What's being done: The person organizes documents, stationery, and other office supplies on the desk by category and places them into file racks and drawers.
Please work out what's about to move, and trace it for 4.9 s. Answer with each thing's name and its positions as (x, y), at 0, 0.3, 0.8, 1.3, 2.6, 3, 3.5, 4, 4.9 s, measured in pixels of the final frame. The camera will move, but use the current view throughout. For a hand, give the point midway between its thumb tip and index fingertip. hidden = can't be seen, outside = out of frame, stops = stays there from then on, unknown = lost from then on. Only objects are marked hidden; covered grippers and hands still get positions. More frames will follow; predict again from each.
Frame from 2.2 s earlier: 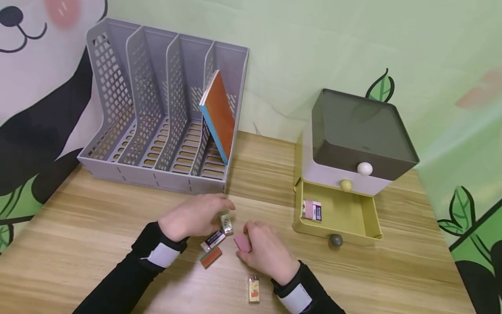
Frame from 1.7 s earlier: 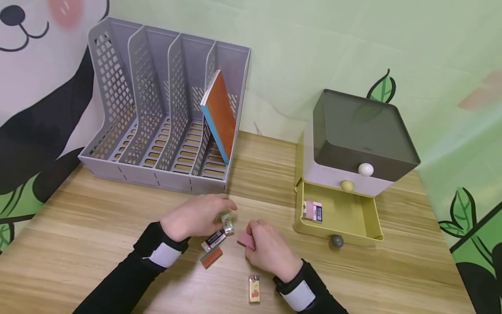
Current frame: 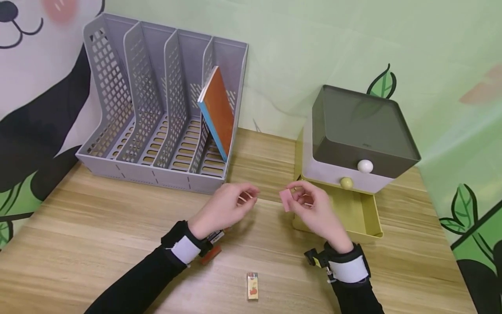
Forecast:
pink eraser: (286, 200) (299, 200) (314, 202) (327, 208) (326, 211) stops
yellow eraser with orange print: (253, 286) (253, 286) (253, 286) (253, 286) (253, 286) (253, 286) (253, 286) (253, 286) (261, 277)
left hand: (255, 194) (266, 194) (285, 200) (296, 207) (287, 198) (275, 203) (251, 225) (237, 240) (235, 242)
right hand: (282, 193) (295, 193) (310, 194) (322, 200) (318, 199) (296, 204) (263, 241) (247, 272) (252, 270)

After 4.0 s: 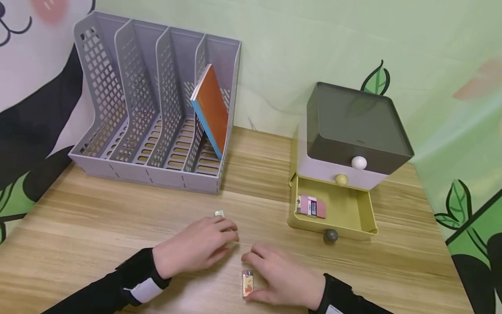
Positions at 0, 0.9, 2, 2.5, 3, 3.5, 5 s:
yellow eraser with orange print: (248, 283) (256, 275) (302, 224) (330, 210) (335, 211) (331, 210) (330, 212)
left hand: (232, 239) (230, 240) (267, 220) (290, 214) (293, 215) (293, 215) (239, 198)
right hand: (242, 271) (248, 268) (292, 220) (317, 207) (326, 207) (318, 209) (265, 199)

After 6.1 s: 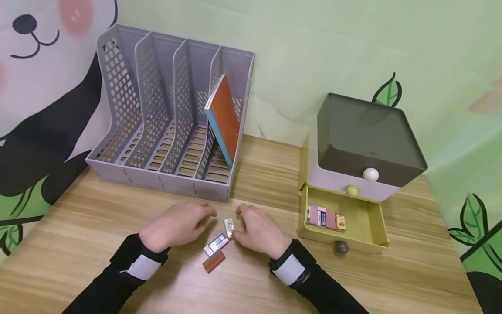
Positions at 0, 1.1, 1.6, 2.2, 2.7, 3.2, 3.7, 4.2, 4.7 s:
green patterned eraser: (230, 228) (230, 225) (245, 223) (282, 212) (314, 205) (340, 203) (350, 213) (355, 216) (349, 221)
left hand: (212, 213) (213, 215) (219, 214) (249, 207) (280, 204) (303, 210) (302, 218) stops
right hand: (234, 218) (228, 221) (241, 219) (274, 208) (304, 200) (329, 198) (339, 209) (346, 213) (339, 213)

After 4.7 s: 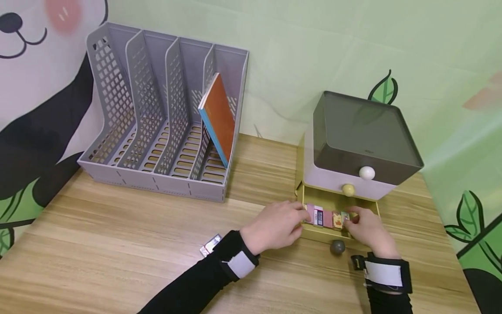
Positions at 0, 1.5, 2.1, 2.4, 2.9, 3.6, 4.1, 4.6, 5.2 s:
white eraser with dark label: (211, 244) (211, 244) (211, 244) (211, 244) (212, 247) (211, 247) (230, 215) (258, 200) (266, 206)
left hand: (298, 219) (247, 212) (216, 221) (213, 227) (214, 241) (213, 239) (235, 211) (258, 193) (264, 198)
right hand: (336, 211) (286, 200) (244, 215) (241, 220) (242, 227) (243, 228) (263, 209) (267, 199) (266, 197)

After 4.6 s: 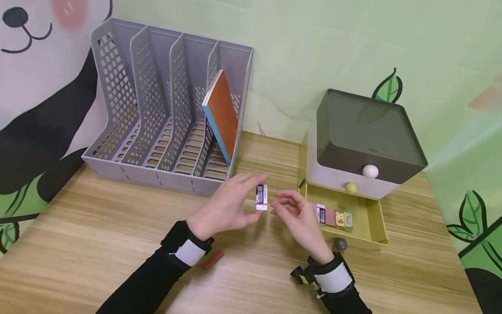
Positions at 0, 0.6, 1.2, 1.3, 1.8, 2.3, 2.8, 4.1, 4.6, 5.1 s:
white eraser with dark label: (262, 197) (270, 204) (277, 203) (280, 203) (314, 210) (351, 217) (358, 218) (356, 225) stops
left hand: (261, 191) (267, 196) (264, 198) (265, 200) (289, 213) (303, 223) (302, 224) (256, 207) (226, 206) (219, 204)
right hand: (270, 197) (269, 195) (275, 194) (278, 195) (308, 202) (342, 207) (350, 209) (300, 209) (253, 218) (220, 237)

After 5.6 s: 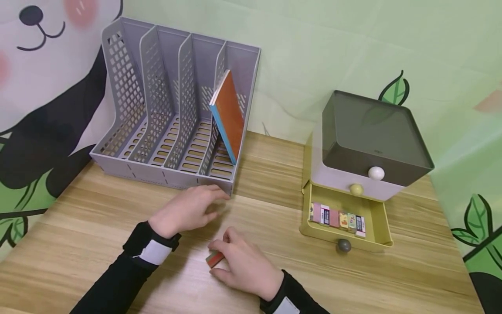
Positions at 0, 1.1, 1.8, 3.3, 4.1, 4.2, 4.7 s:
orange and grey eraser: (215, 258) (249, 233) (276, 230) (363, 223) (370, 226) stops
left hand: (223, 202) (226, 196) (244, 203) (309, 225) stops
right hand: (212, 253) (241, 230) (267, 227) (348, 218) stops

